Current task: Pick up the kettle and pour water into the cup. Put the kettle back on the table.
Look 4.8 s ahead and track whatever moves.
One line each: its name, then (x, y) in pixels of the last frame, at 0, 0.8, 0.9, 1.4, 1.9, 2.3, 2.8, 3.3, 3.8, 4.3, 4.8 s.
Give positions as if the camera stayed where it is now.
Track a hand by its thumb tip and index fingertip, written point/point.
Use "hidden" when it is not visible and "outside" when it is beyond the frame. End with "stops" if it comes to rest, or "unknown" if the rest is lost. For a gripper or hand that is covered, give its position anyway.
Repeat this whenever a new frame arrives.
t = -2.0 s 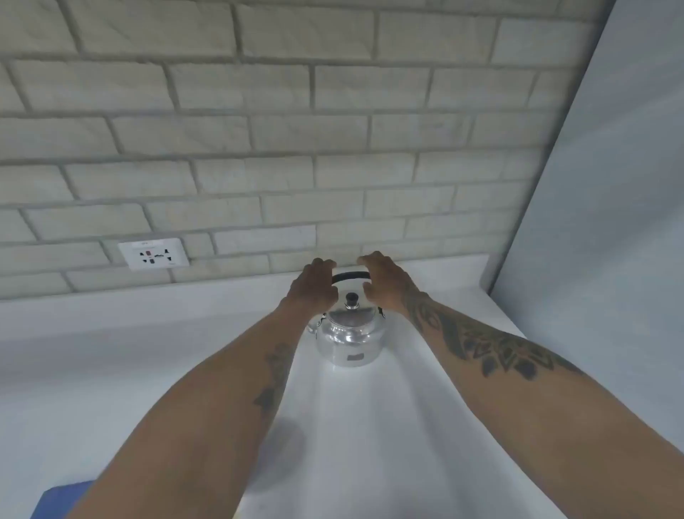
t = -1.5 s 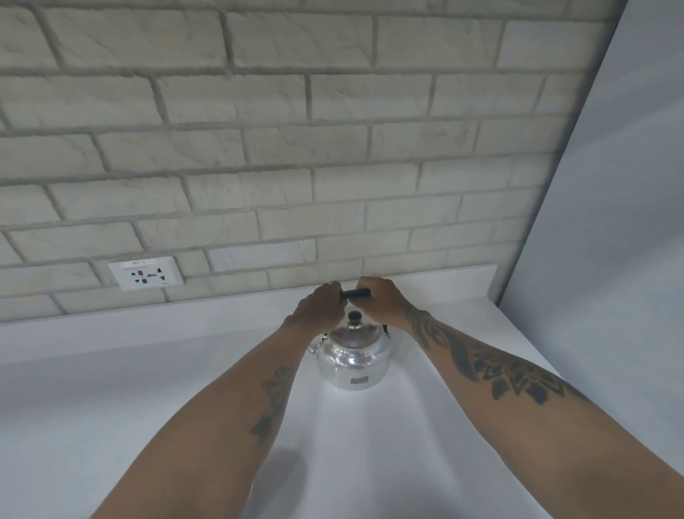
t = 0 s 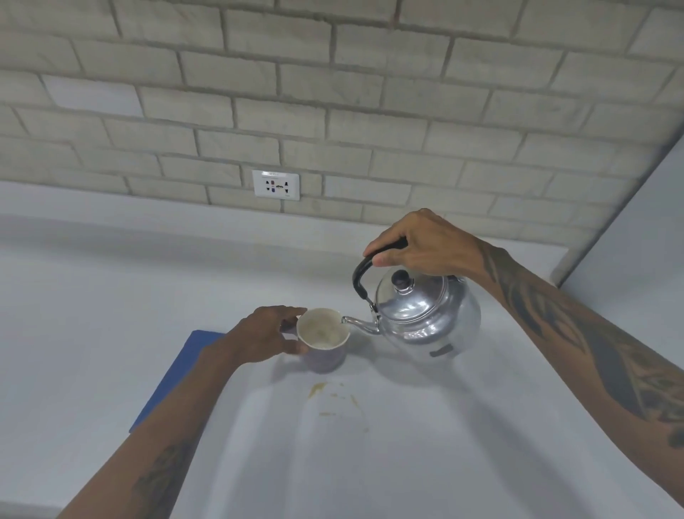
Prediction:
silver kettle with black handle: (424, 312) (432, 307) (432, 306) (432, 300) (433, 297) (435, 293) (437, 290) (429, 309) (423, 308) (447, 279) (442, 287)
left hand: (309, 353)/(314, 324) (310, 351)/(313, 321) (310, 351)/(313, 322) (311, 351)/(315, 320) (310, 351)/(316, 319) (313, 350)/(316, 321) (310, 351)/(314, 325) (308, 351)/(314, 319) (376, 258)/(375, 224) (444, 220)/(441, 213) (440, 236)/(439, 237)
right hand: (374, 258)/(364, 254) (365, 256)/(357, 253) (364, 256)/(357, 253) (361, 250)/(355, 250) (359, 248)/(352, 248) (359, 246)/(353, 248) (356, 243)/(352, 244) (385, 249)/(376, 246) (428, 237)/(422, 230) (467, 224)/(468, 216) (462, 241)/(458, 230)

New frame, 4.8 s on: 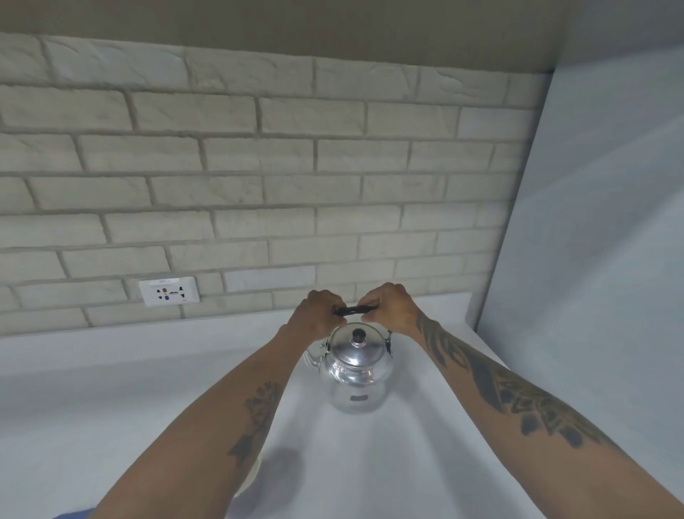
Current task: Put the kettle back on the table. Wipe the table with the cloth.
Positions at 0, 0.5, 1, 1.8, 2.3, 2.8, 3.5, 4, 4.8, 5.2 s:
folded blue cloth: (75, 515) (75, 515) (75, 515) (75, 515) outside outside outside outside outside outside
left hand: (342, 320)/(343, 320) (333, 328)/(337, 327) (325, 332)/(333, 319) outside outside outside outside outside outside outside
right hand: (365, 320)/(359, 309) (357, 327)/(350, 319) (356, 325)/(346, 320) (75, 457)/(65, 456) outside outside (330, 501)/(336, 517) outside/(346, 489) outside outside/(296, 516)

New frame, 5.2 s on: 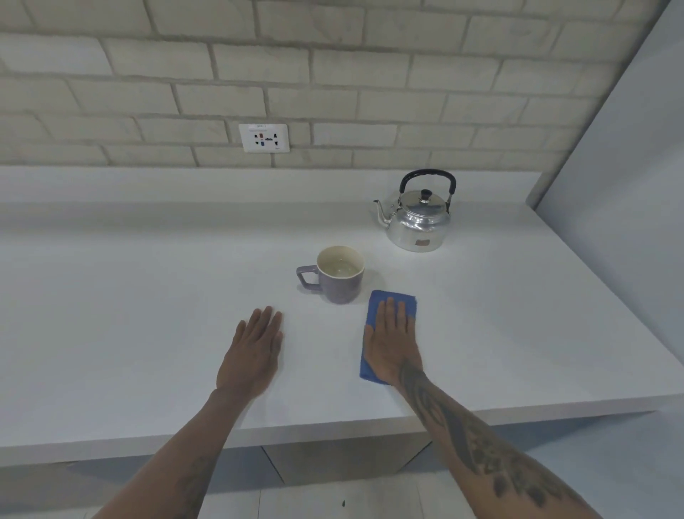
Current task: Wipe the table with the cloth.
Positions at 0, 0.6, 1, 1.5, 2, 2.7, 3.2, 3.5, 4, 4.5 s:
folded blue cloth: (388, 336) (346, 357) (367, 358) (408, 309) (411, 325) (412, 325) (407, 314) (348, 302) (227, 331) (229, 340)
left hand: (275, 335)/(275, 311) (272, 335)/(273, 309) (268, 335)/(268, 310) (272, 334)/(269, 309) (340, 329)/(330, 315) (408, 328)/(380, 320) (399, 322)/(385, 323) (345, 318)/(340, 325) (222, 364)/(205, 366) (218, 373)/(185, 370)
right hand: (370, 325)/(387, 302) (316, 347)/(337, 321) (352, 349)/(355, 338) (394, 298)/(397, 279) (406, 286)/(406, 270) (403, 287)/(397, 282) (404, 275)/(402, 271) (336, 260)/(335, 258) (226, 282)/(225, 279) (232, 297)/(231, 293)

